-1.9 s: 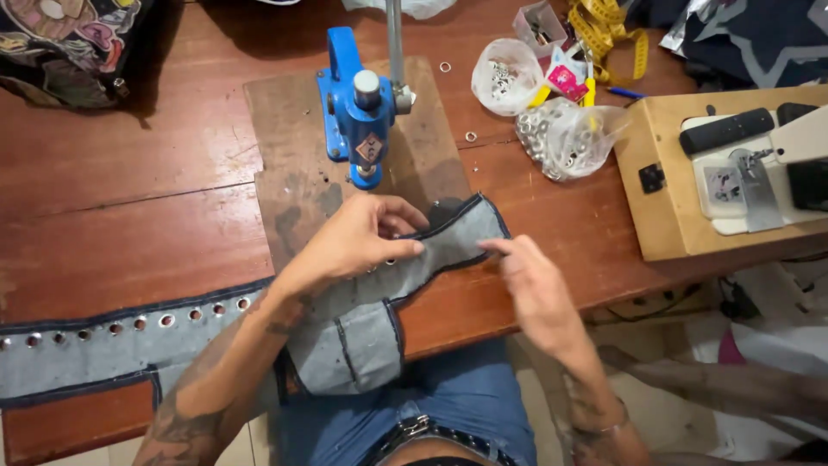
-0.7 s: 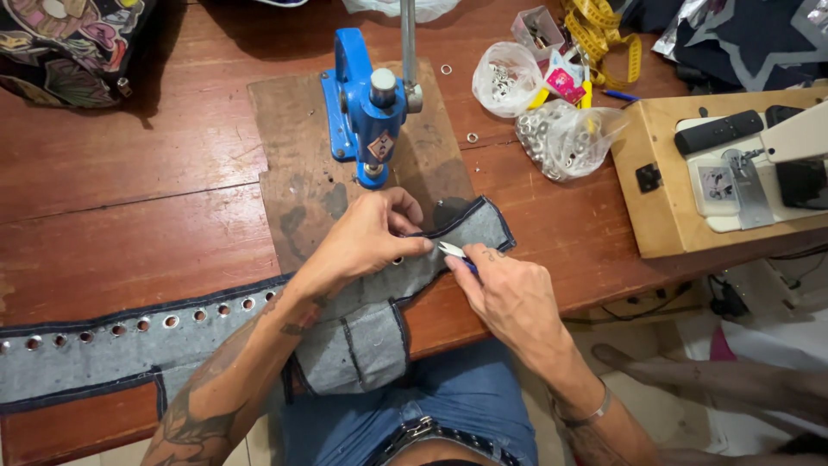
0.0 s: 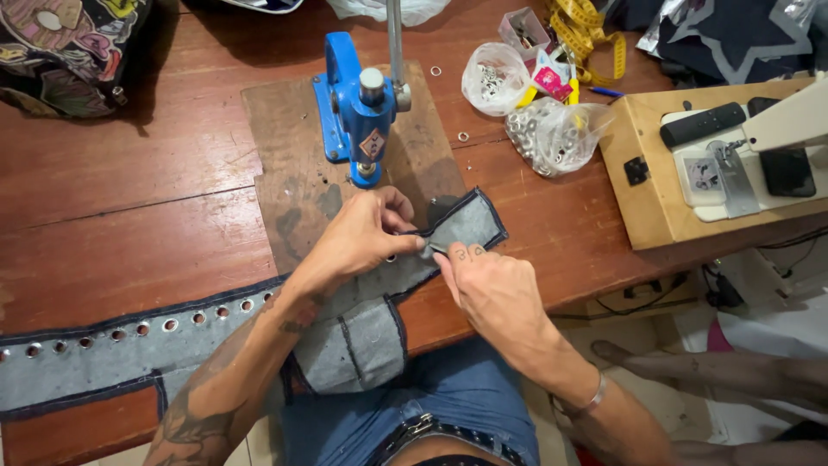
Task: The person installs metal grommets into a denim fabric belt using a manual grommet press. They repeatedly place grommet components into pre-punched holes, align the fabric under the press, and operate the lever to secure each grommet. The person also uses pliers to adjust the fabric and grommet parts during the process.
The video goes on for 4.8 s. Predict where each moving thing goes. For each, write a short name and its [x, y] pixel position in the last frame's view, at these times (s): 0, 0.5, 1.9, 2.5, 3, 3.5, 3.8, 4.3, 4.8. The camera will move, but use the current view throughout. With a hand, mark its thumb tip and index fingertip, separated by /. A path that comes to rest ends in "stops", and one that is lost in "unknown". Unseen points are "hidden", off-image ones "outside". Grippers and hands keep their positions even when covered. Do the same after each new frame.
blue-handled thread snips: [441, 251] [443, 253] [440, 241] [437, 243] [437, 247] [452, 271] stops
right hand: [440, 261]/[460, 266] [443, 262]/[452, 261] [447, 245]/[460, 236] [447, 243]/[454, 233] [446, 251]/[444, 238] [434, 272]/[446, 269] stops

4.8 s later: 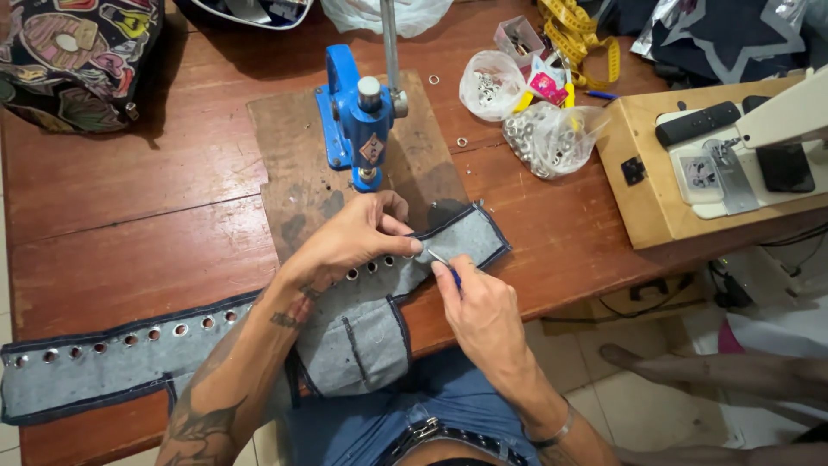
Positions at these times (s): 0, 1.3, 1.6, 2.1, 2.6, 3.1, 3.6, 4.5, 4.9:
blue-handled thread snips: [450, 269] [472, 241] [452, 239] [442, 244] [439, 245] [451, 241] [443, 245] [472, 217] [492, 208]
left hand: [417, 249]/[405, 222] [417, 250]/[404, 223] [418, 252]/[405, 224] [424, 254]/[413, 226] [423, 255]/[412, 229] [423, 253]/[413, 226] [423, 253]/[410, 226] [437, 252]/[420, 210] [426, 236]/[409, 206]
right hand: [436, 269]/[448, 271] [431, 262]/[443, 259] [436, 246]/[447, 240] [451, 241]/[455, 228] [447, 244]/[449, 231] [459, 248]/[459, 232] [455, 249]/[461, 238] [418, 250]/[444, 223] [457, 227]/[465, 203]

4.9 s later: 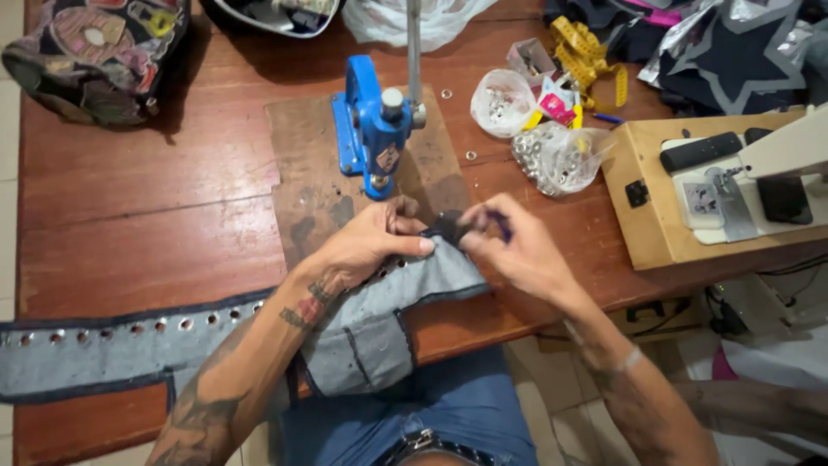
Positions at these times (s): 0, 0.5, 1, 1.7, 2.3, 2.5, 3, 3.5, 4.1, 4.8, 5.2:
blue-handled thread snips: [497, 225] [465, 273] [463, 271] [459, 260] stops
left hand: [430, 249]/[415, 218] [436, 254]/[411, 223] [438, 254]/[409, 225] [429, 251]/[407, 223] [435, 257]/[411, 227] [432, 256]/[407, 226] [435, 258]/[409, 227] [444, 259]/[416, 231] [434, 256]/[411, 227] [439, 263]/[419, 235] [439, 265]/[418, 236]
right hand: [462, 242]/[471, 219] [449, 276]/[469, 270] [449, 275]/[464, 276] [452, 271]/[472, 274] [453, 275]/[475, 272] [457, 273]/[476, 276] [459, 275]/[483, 277] [460, 273]/[490, 283] [466, 273]/[484, 275] [467, 275]/[475, 265] [469, 273]/[478, 263]

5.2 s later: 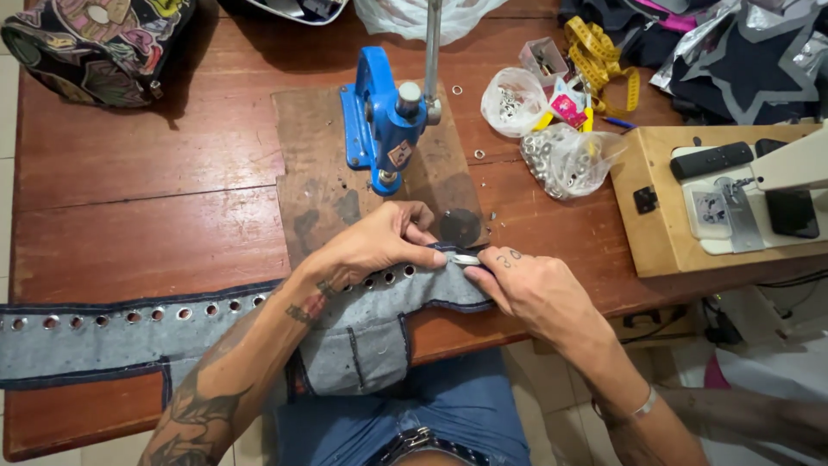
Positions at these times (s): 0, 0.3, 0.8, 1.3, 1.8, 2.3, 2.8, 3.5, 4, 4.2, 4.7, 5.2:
denim belt with grommets and pockets: [333, 318] [332, 319] [333, 319] [332, 319] [332, 320] [330, 320] [286, 351] [262, 340] [260, 336] [262, 334] [282, 316] [282, 270]
blue-handled thread snips: [468, 260] [466, 264] [474, 264] [464, 261] [532, 241] [565, 226] stops
silver grommet: hidden hidden hidden hidden hidden hidden hidden [426, 148] [387, 176] hidden hidden hidden
left hand: [442, 265]/[421, 235] [443, 266]/[421, 236] [445, 264]/[427, 234] [445, 266]/[426, 235] [445, 267]/[429, 236] [429, 272]/[423, 229] [425, 310]/[435, 295] [420, 309]/[430, 298] [422, 293]/[423, 276] [419, 292]/[422, 277] [366, 247]/[353, 256] [360, 173]/[341, 185]
right hand: [472, 275]/[482, 264] [471, 273]/[482, 265] [479, 274]/[488, 262] [471, 270]/[478, 261] [518, 242]/[524, 239] [577, 226]/[576, 210] [573, 173]/[572, 154] [431, 149]/[428, 136] [381, 190]/[410, 140] [423, 259]/[420, 230] [405, 218]/[405, 233] [389, 167]/[388, 170]

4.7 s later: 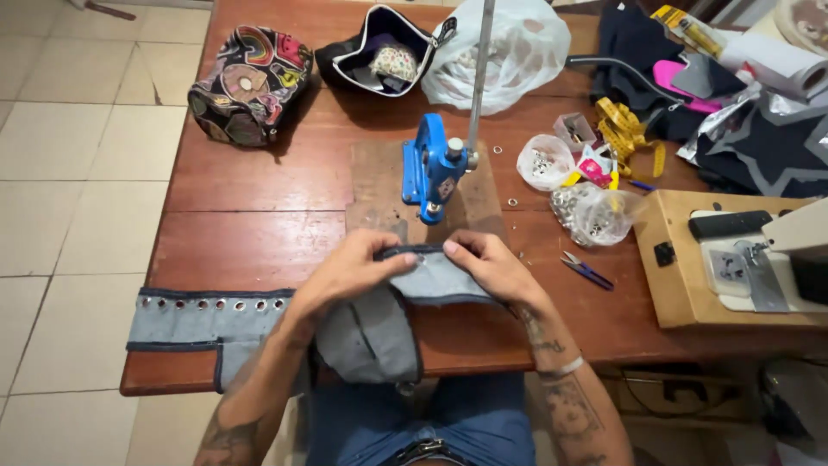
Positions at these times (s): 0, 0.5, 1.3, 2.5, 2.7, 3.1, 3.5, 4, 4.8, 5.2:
denim belt with grommets and pockets: [339, 311] [343, 275] [353, 282] [359, 279] [360, 275] [358, 277] [356, 277] [358, 277] [352, 281] [352, 281]
small metal washer ring: hidden hidden hidden hidden hidden hidden hidden [482, 160] [429, 205] [425, 203]
left hand: [412, 262]/[401, 270] [414, 205]/[398, 213] [420, 214]/[415, 171] [434, 215]/[434, 198] [434, 216]/[436, 201] [434, 217]/[435, 200] [433, 215]/[434, 199] stops
right hand: [447, 244]/[445, 257] [438, 202]/[436, 205] [438, 208]/[437, 206] [451, 207]/[454, 195] [497, 164]/[503, 155] [475, 169]/[481, 156] [466, 170]/[472, 158] [476, 168]/[478, 151] [430, 205]/[440, 203] [428, 203]/[439, 202]

